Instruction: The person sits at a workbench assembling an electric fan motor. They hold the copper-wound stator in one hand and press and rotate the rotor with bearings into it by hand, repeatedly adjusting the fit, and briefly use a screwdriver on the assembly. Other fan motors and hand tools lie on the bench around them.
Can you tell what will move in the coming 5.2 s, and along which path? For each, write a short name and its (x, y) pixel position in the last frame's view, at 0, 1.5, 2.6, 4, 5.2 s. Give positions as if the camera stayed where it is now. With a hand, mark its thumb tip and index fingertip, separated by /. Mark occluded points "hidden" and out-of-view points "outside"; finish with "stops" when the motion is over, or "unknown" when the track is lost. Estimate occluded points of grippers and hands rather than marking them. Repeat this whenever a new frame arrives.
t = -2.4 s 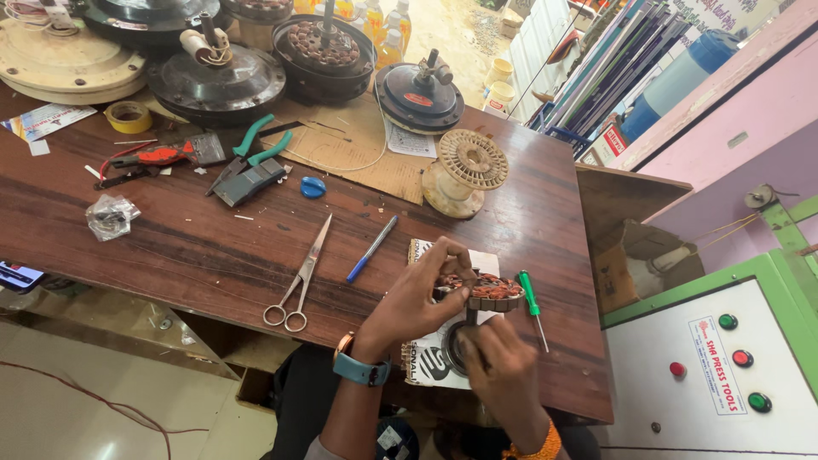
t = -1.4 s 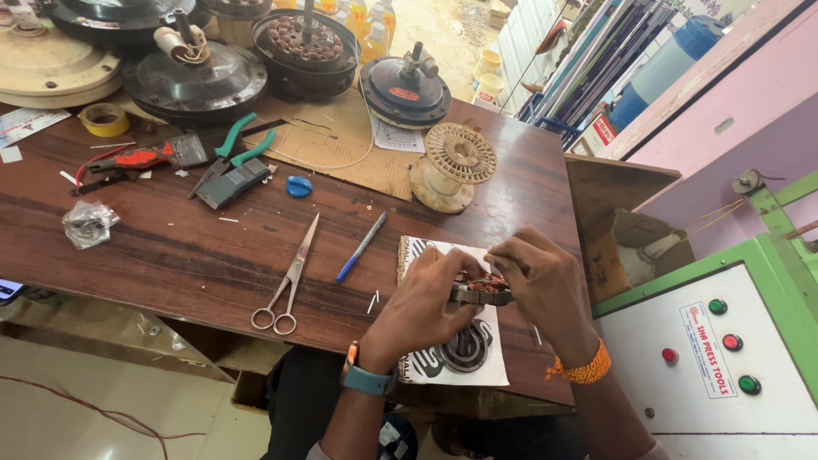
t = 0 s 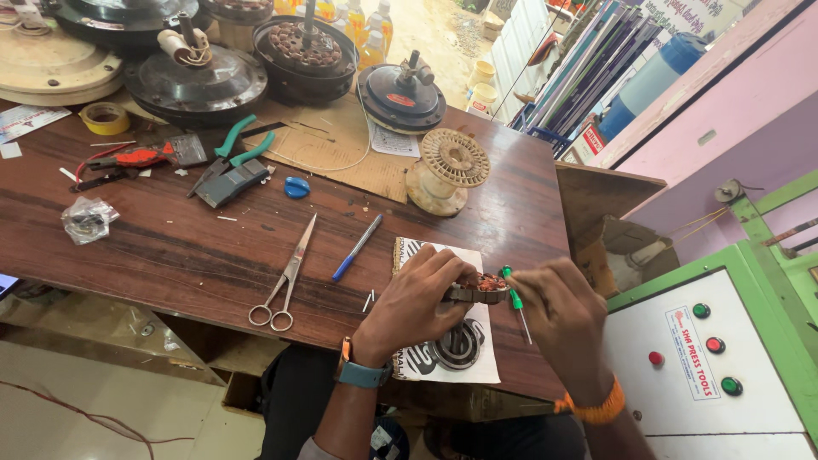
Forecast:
left hand: (467, 306)/(470, 279) (465, 312)/(465, 275) (467, 270)/(440, 217) (465, 309)/(475, 277) (457, 280)/(448, 249)
right hand: (515, 282)/(520, 276) (460, 337)/(464, 335) (473, 251)/(476, 245) (494, 347)/(492, 336) (471, 305)/(477, 295)

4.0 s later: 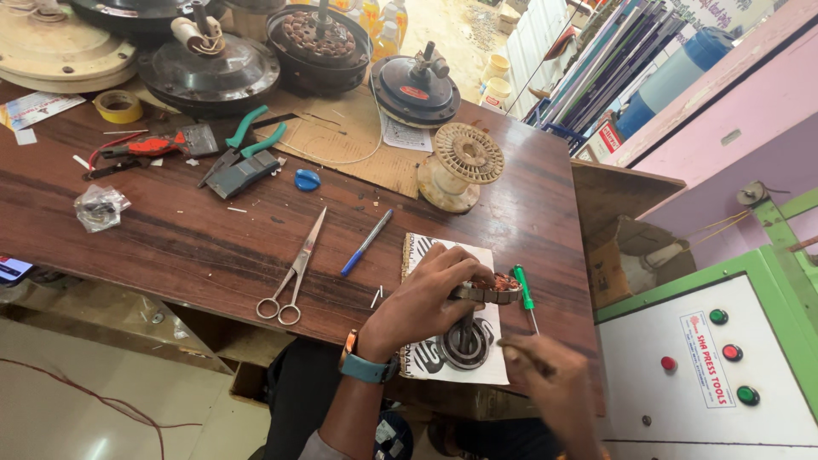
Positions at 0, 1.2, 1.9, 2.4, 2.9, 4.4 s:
left hand: (478, 311)/(489, 279) (470, 281)/(461, 249) (487, 309)/(489, 259) (482, 300)/(488, 278) (477, 311)/(477, 256) (488, 315)/(496, 281)
right hand: (506, 351)/(504, 339) (484, 307)/(490, 297) (508, 365)/(508, 362) (540, 311)/(540, 301) (503, 251)/(502, 245) (538, 319)/(540, 311)

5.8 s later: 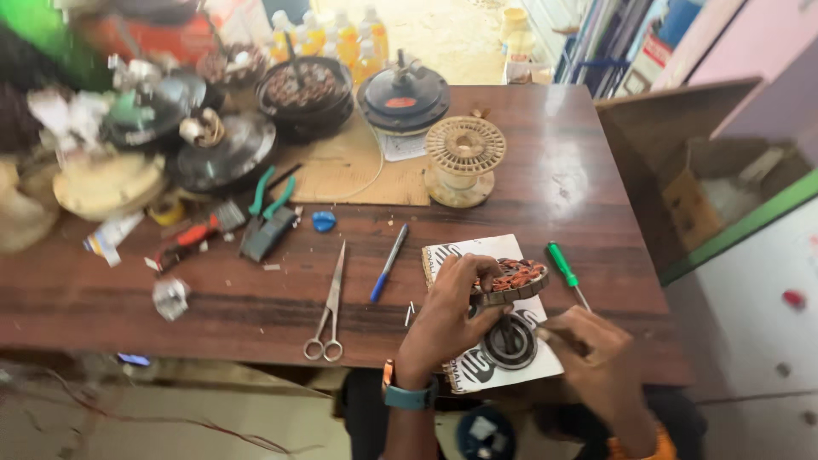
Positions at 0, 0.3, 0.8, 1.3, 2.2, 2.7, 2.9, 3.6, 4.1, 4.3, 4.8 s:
copper-wound stator with shaft: (507, 281) (503, 286) (480, 281) (496, 284) (500, 284) (504, 284) (504, 283) (507, 283) (508, 284) (507, 283) (500, 282)
left hand: (508, 310)/(493, 268) (495, 311)/(491, 284) (462, 274)/(449, 240) (459, 277)/(453, 256) (472, 317)/(473, 287) (493, 326)/(483, 290) (492, 323)/(483, 290) (499, 310)/(499, 279) (505, 304)/(506, 277) (501, 306)/(479, 249) (471, 280)/(456, 249)
right hand: (539, 329)/(545, 325) (540, 298)/(543, 291) (489, 266)/(499, 260) (490, 336)/(493, 329) (491, 342)/(471, 344) (491, 369)/(473, 361) (497, 367)/(482, 364) (542, 373)/(527, 372) (544, 263)/(514, 235) (515, 245)/(488, 224) (505, 322)/(497, 313)

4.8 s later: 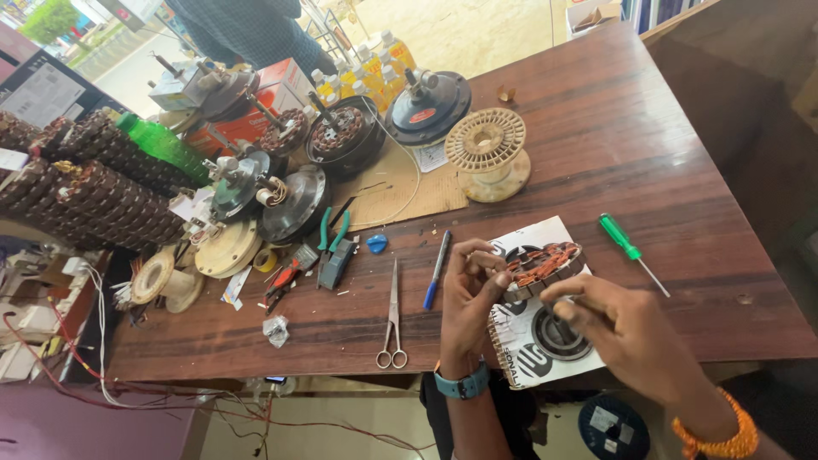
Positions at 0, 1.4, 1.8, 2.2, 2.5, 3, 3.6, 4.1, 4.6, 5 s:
left hand: (509, 274)/(489, 245) (553, 297)/(533, 268) (496, 271)/(483, 240) (511, 279)/(500, 266) (515, 279)/(505, 264) (549, 298)/(532, 271) (501, 267)/(482, 235) (516, 276)/(507, 261) (552, 292)/(535, 264) (527, 290)/(504, 241)
right hand: (557, 310)/(552, 300) (535, 222)/(544, 212) (510, 231)/(524, 225) (536, 328)/(550, 324) (547, 356)/(559, 352) (614, 281)/(616, 272) (522, 252)/(534, 247) (540, 330)/(549, 329) (608, 277)/(609, 268) (531, 243)/(533, 237)

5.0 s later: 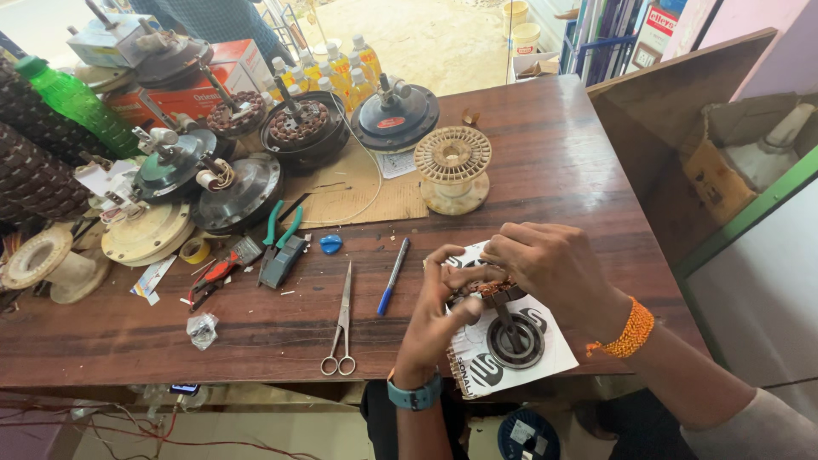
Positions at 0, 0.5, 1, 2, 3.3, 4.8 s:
left hand: (488, 300)/(468, 252) (475, 279)/(467, 258) (487, 300)/(480, 276) (502, 310)/(498, 278) (505, 310)/(493, 275) (498, 308)/(488, 274)
right hand: (494, 256)/(497, 250) (489, 326)/(496, 320) (520, 342)/(521, 346) (524, 260)/(519, 253) (549, 354)/(550, 350) (521, 334)/(530, 338)

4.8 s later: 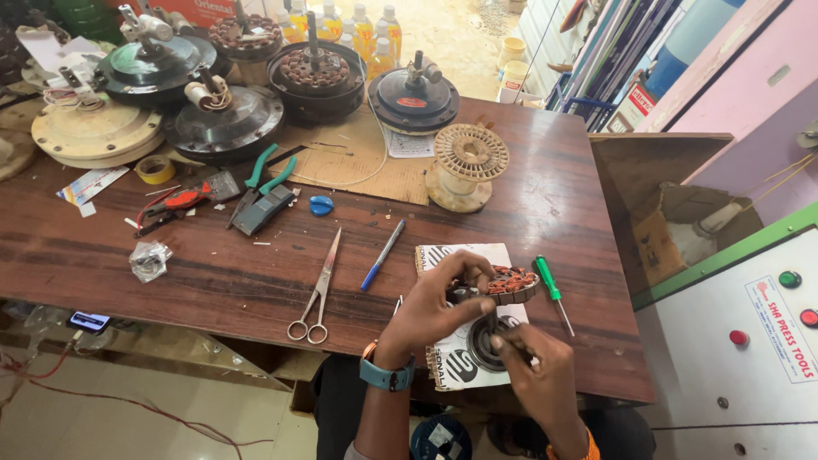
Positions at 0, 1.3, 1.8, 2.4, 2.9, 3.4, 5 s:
left hand: (496, 307)/(491, 273) (481, 276)/(462, 245) (501, 306)/(485, 271) (510, 309)/(499, 273) (483, 279)/(465, 244) (485, 287)/(475, 270) (483, 314)/(495, 273)
right hand: (497, 339)/(503, 344) (495, 294)/(501, 287) (508, 340)/(511, 336) (528, 267)/(529, 261) (507, 294)/(512, 283) (483, 333)/(490, 331) (608, 384)/(614, 390)

